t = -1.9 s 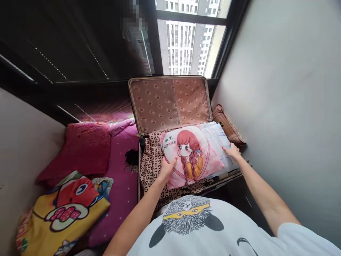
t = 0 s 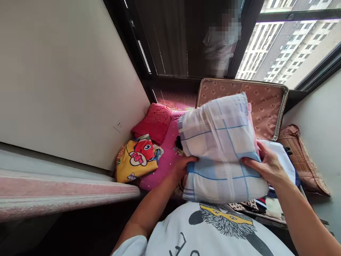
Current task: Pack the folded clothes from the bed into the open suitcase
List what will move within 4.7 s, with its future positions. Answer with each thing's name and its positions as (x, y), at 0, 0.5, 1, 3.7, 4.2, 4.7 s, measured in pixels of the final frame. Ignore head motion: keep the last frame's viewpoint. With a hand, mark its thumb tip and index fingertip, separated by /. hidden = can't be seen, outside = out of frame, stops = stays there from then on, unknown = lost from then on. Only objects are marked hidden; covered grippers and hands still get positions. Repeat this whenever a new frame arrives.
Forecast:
pink cartoon girl pillow: (253, 132) (185, 127) (151, 125) stops
blue plaid pillow: (220, 149) (182, 130) (164, 120) stops
brown patterned garment: (198, 155) (198, 155) (198, 155) hidden (108, 154) (134, 156)
right hand: (243, 158)/(245, 143) (226, 159)/(230, 151) (229, 174)/(233, 171) (191, 151)/(187, 138) (212, 159)/(213, 158) (222, 178)/(225, 176)

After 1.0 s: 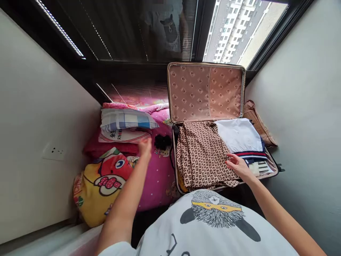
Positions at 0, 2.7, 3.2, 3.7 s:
brown patterned garment: (204, 155) hidden (53, 212) (106, 189)
right hand: (225, 161)/(224, 156) (209, 169)/(194, 151) (210, 156)/(208, 153) (215, 165)/(216, 162)

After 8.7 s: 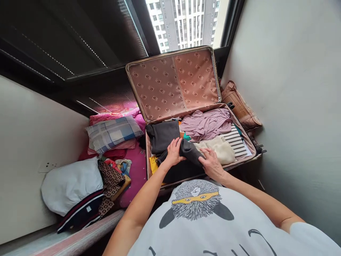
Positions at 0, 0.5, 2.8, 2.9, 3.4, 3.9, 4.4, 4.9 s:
black folded trousers: (186, 158) (184, 160) (101, 207) (116, 194) (128, 178) (132, 186) stops
dark gray folded garment: (163, 135) (163, 135) (166, 135) (165, 136) (138, 142) (120, 181) stops
cream knit garment: (217, 150) (217, 150) (217, 150) (217, 150) (217, 150) (217, 150) (217, 150) (205, 156)
left hand: (184, 158)/(182, 139) (176, 161)/(177, 151) (91, 211)/(92, 206) (110, 195)/(109, 191) (130, 189)/(128, 190) unknown
right hand: (205, 163)/(200, 160) (205, 168)/(200, 168) (167, 137)/(170, 130) (167, 136)/(168, 129) (132, 146)/(137, 134) (135, 183)/(131, 170) (179, 158)/(178, 153) (223, 154)/(228, 145)

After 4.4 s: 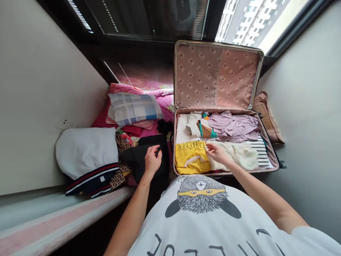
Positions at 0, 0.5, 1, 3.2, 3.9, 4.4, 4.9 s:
mauve garment: (234, 127) (234, 127) (234, 127) (252, 156) (145, 152) (158, 155) (169, 153)
cream knit garment: (235, 156) (228, 157) (226, 156) (230, 157) stops
left hand: (160, 152)/(160, 148) (213, 161)/(216, 150) (218, 159)/(220, 144) unknown
right hand: (207, 153)/(205, 147) (244, 160)/(250, 153) (241, 160)/(245, 154) (245, 153)/(245, 146) (217, 150)/(216, 145) (238, 151)/(236, 148) (245, 144)/(244, 142)

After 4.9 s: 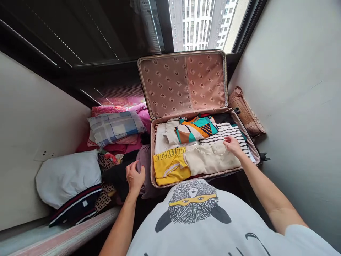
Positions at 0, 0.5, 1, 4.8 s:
cream knit garment: (211, 159) (211, 159) (211, 159) (127, 156)
left hand: (141, 165)/(139, 161) (183, 146)/(183, 139) (190, 135)/(183, 128) (123, 173)/(117, 171)
right hand: (224, 142)/(224, 140) (213, 130)/(214, 129) (215, 126)/(218, 124) (145, 143)/(143, 138)

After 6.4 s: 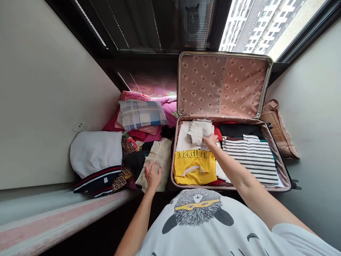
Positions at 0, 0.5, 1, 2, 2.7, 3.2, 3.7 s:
small off-white ruffled garment: hidden hidden (151, 165) (156, 171) stops
white folded cloth: (184, 137) (184, 137) (184, 137) (188, 136) (190, 138) (198, 132) (199, 167)
left hand: (159, 167)/(157, 163) (165, 159)/(165, 157) (149, 164)/(150, 159) (153, 170)/(152, 166) (171, 166)/(171, 163) (170, 163)/(171, 161) (177, 159)/(179, 155)

